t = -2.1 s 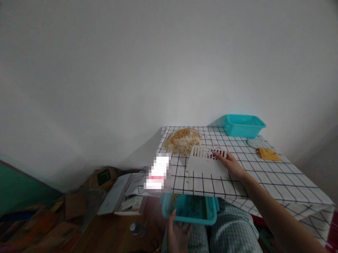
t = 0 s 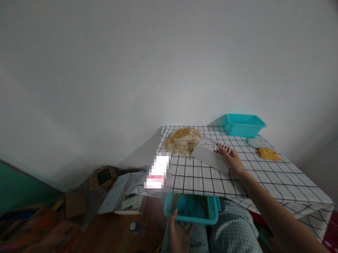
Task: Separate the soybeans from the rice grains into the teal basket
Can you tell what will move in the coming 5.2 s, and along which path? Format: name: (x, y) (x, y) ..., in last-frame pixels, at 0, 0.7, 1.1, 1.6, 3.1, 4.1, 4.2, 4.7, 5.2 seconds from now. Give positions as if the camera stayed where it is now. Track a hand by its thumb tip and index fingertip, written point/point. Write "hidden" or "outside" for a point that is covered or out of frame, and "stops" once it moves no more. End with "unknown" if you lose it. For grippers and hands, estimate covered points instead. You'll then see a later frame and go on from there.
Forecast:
white slotted plastic scraper: (211, 154) (209, 155) (205, 165) (206, 170) (203, 158) (215, 151) (219, 155) (220, 184) (210, 150)
teal basket with soybeans: (192, 208) (192, 208) (192, 208) (190, 207) (191, 208) (192, 207) (194, 207) (200, 207) (198, 208)
left hand: (177, 210)/(177, 206) (176, 210)/(178, 206) (176, 209)/(178, 206) (175, 209)/(176, 206) (175, 209)/(176, 206) (176, 207)/(178, 204) (177, 207)/(180, 205) (184, 207)/(185, 203) (181, 207)/(183, 205)
right hand: (220, 147)/(217, 150) (219, 148)/(216, 151) (214, 156)/(210, 161) (215, 157)/(210, 161) (219, 158)/(207, 156) (225, 142)/(224, 145) (231, 147)/(229, 149) (233, 176)/(230, 168) (225, 143)/(221, 140)

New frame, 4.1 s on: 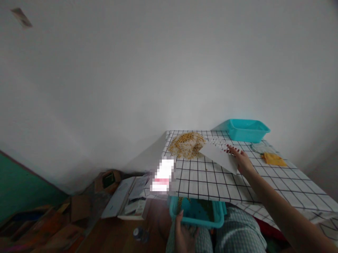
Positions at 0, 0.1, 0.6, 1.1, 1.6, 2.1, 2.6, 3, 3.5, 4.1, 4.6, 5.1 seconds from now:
white slotted plastic scraper: (219, 155) (223, 160) (225, 189) (215, 155) (214, 148) (213, 150) (211, 150) (209, 151) stops
teal basket with soybeans: (197, 212) (199, 212) (205, 212) (203, 213) (197, 212) stops
left hand: (181, 211)/(183, 209) (182, 212)/(185, 209) (189, 211)/(190, 208) (186, 212)/(188, 209) (181, 212)/(183, 210) stops
right hand: (229, 147)/(228, 150) (235, 151)/(233, 153) (238, 181)/(234, 173) (229, 148)/(225, 145) (225, 143)/(224, 143) (222, 143)/(220, 141) (221, 143)/(219, 141) (220, 143)/(217, 141) (220, 143)/(217, 141) stops

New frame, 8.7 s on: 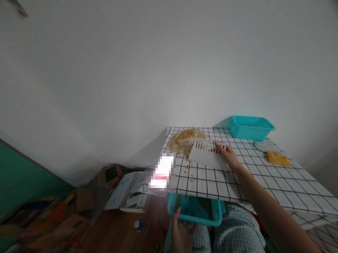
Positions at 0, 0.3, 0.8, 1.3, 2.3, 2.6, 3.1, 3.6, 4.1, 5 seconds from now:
white slotted plastic scraper: (208, 155) (207, 153) (204, 157) (203, 161) (202, 176) (206, 151) (209, 152) (209, 152) stops
right hand: (216, 144)/(213, 143) (217, 143)/(213, 143) (213, 146)/(208, 146) (210, 149)/(205, 149) (206, 158)/(204, 166) (219, 142)/(214, 145) (220, 142)/(216, 143) (219, 142)/(216, 147) stops

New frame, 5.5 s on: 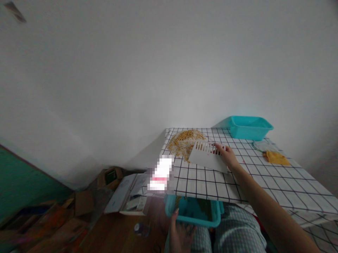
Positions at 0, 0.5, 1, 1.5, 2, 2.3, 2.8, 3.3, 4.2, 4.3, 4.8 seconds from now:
white slotted plastic scraper: (208, 155) (208, 155) (207, 156) (206, 157) (205, 158) (205, 162) (204, 159) (203, 172) (202, 163) stops
right hand: (216, 144)/(214, 149) (216, 143)/(215, 150) (215, 144)/(213, 149) (213, 145)/(211, 150) (214, 145)/(211, 150) (211, 148)/(209, 154) (212, 146)/(209, 151) (207, 155)/(206, 163) (209, 150)/(206, 154) (209, 149)/(206, 153) (210, 148)/(207, 151)

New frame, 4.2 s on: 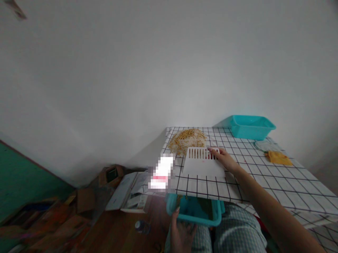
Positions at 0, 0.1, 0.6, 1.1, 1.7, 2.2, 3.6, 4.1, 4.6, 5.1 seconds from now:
white slotted plastic scraper: (203, 162) (203, 161) (203, 160) (206, 151) (215, 150) (215, 151) (211, 153) (211, 153) (211, 154) (210, 158)
right hand: (210, 149)/(207, 153) (210, 148)/(207, 152) (211, 147)/(207, 150) (217, 142)/(213, 145) (226, 139)/(223, 144) (224, 140)/(222, 145) (219, 142)/(217, 148) (219, 142)/(218, 148) (219, 143)/(217, 148) (216, 144)/(214, 150)

